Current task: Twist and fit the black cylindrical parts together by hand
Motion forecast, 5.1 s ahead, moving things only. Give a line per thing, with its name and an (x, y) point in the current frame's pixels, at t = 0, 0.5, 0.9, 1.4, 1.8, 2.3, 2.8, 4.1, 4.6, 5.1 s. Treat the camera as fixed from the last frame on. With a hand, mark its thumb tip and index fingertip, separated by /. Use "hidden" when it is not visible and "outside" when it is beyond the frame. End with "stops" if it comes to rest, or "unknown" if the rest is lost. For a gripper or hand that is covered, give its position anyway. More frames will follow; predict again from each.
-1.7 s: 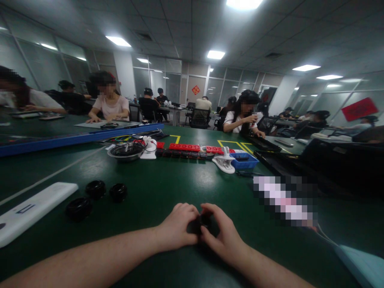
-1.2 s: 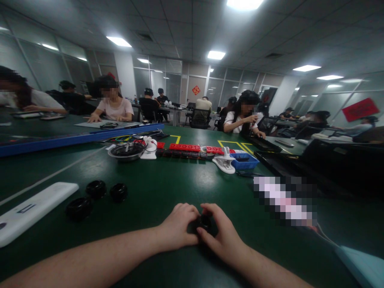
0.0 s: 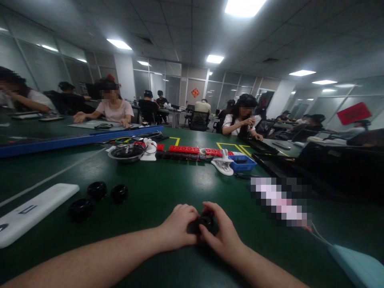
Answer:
black threaded ring: (207, 220) (204, 222) (203, 221) (215, 220) (212, 214) (205, 225) (205, 224) (202, 227) (201, 223) (202, 223)
left hand: (201, 238)/(199, 226) (199, 238)/(201, 226) (201, 239)/(201, 226) (201, 240)/(206, 223) (201, 235)/(204, 221) (203, 247)/(200, 235) (201, 241)/(199, 226) (199, 243)/(202, 224) (200, 242)/(199, 224) (200, 243)/(198, 226)
right hand: (204, 227)/(202, 204) (201, 230)/(196, 206) (201, 220)/(198, 213) (215, 203)/(214, 206) (212, 202)/(216, 203) (199, 231)/(198, 220) (201, 233)/(202, 205) (199, 238)/(197, 208) (204, 228)/(198, 208) (201, 228)/(197, 208)

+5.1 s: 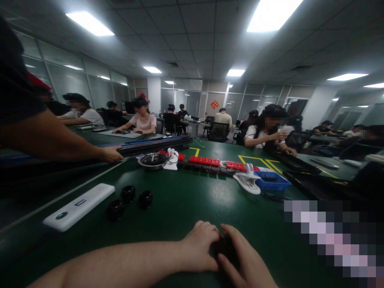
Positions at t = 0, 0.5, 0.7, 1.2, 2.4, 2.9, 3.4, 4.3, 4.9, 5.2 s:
left hand: (223, 271)/(221, 249) (222, 269)/(220, 250) (222, 268)/(220, 250) (222, 272)/(221, 250) (222, 266)/(222, 252) (219, 261)/(224, 252) (220, 264)/(225, 251) (222, 263)/(222, 250) (223, 264)/(220, 248) (224, 266)/(220, 248)

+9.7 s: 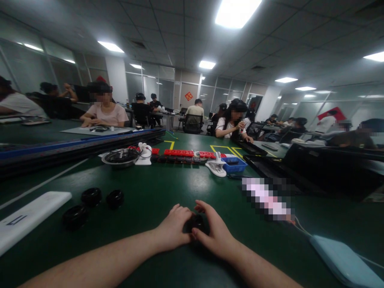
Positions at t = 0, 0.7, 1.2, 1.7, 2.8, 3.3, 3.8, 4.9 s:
black cylindrical part: (189, 226) (188, 226) (189, 227) (190, 227) (190, 227) (191, 227) (163, 215) (117, 231)
black threaded ring: (199, 222) (199, 223) (198, 223) (199, 222) (198, 222) (202, 219) (212, 203) (205, 211)
left hand: (195, 237)/(197, 223) (195, 238)/(194, 224) (196, 237)/(193, 224) (196, 237)/(196, 223) (195, 237)/(196, 222) (196, 237)/(195, 226) (170, 218)/(161, 214) (143, 235)/(134, 224)
right hand: (197, 231)/(196, 202) (197, 228)/(197, 203) (198, 233)/(195, 204) (199, 234)/(194, 206) (199, 234)/(193, 206) (198, 225)/(197, 206) (207, 205)/(211, 193) (203, 217)/(206, 198)

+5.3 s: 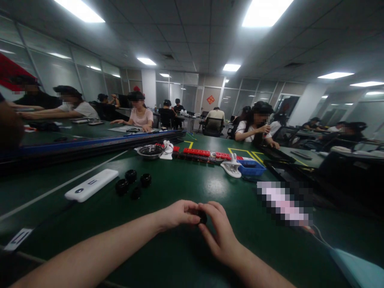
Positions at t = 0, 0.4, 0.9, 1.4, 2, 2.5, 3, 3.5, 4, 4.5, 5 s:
large black round cap: (122, 186) (122, 186) (122, 186) (122, 186) (122, 186) (122, 186) (122, 185) (122, 185) (136, 183) (190, 177) (196, 177)
black round cap: (131, 176) (131, 176) (131, 176) (131, 176) (131, 176) (131, 176) (130, 175) (129, 175) (139, 174) (191, 171) (197, 171)
black round cap: (146, 180) (146, 180) (146, 180) (146, 180) (146, 180) (146, 180) (144, 178) (138, 178) (148, 176) (195, 173) (203, 173)
black cylindrical part: (136, 193) (135, 190) (135, 188) (135, 190) (135, 192) (135, 192) (134, 187) (135, 188) (147, 186) (194, 181) (202, 182)
black threaded ring: (202, 216) (138, 179) hidden hidden hidden hidden hidden hidden hidden hidden hidden
left hand: (202, 224)/(208, 215) (149, 183)/(149, 172) (143, 191)/(138, 183) (143, 194)/(137, 186) (138, 168)/(132, 159) (128, 164)/(127, 165) (121, 167)/(129, 166) (125, 167)/(132, 166) (137, 165)/(143, 166) (190, 164)/(190, 163) (195, 163)/(198, 166)
right hand: (203, 227)/(198, 208) (203, 224)/(201, 204) (202, 217)/(199, 206) (204, 213)/(200, 209) (205, 213)/(201, 209) (205, 210)/(203, 197) (130, 185)/(146, 179) (142, 168)/(149, 167) (149, 168)/(151, 167) (196, 166)/(198, 165) (206, 166)/(207, 165)

